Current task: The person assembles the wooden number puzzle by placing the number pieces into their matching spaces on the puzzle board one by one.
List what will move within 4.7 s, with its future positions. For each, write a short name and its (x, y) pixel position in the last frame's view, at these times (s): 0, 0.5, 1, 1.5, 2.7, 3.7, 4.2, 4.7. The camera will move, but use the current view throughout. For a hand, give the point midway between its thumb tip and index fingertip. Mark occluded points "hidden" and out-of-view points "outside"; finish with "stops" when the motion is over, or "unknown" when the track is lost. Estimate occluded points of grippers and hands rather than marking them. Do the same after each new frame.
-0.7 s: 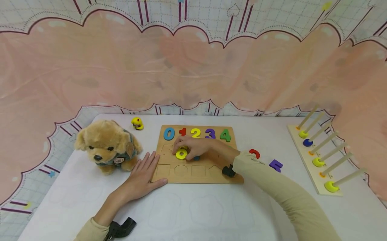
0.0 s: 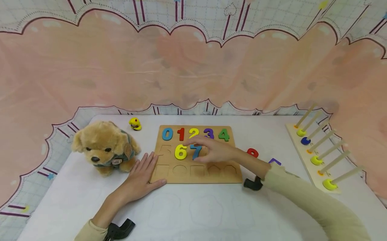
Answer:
red number 8 piece: (253, 153) (253, 153) (253, 153) (253, 153) (250, 155) (221, 150) (211, 151) (211, 152)
right hand: (185, 153) (256, 163) (267, 166) (262, 167) (246, 160) (217, 154) (207, 154) (207, 156)

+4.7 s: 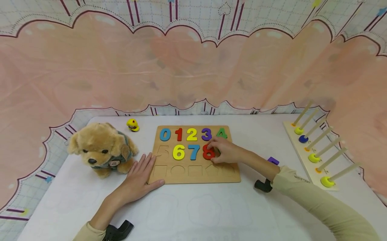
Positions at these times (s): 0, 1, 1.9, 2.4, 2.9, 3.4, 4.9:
purple number 5 piece: (273, 161) (273, 161) (273, 161) (271, 165) (259, 156) (229, 157) (160, 152)
right hand: (205, 156) (242, 160) (266, 173) (266, 172) (255, 164) (226, 164) (157, 158)

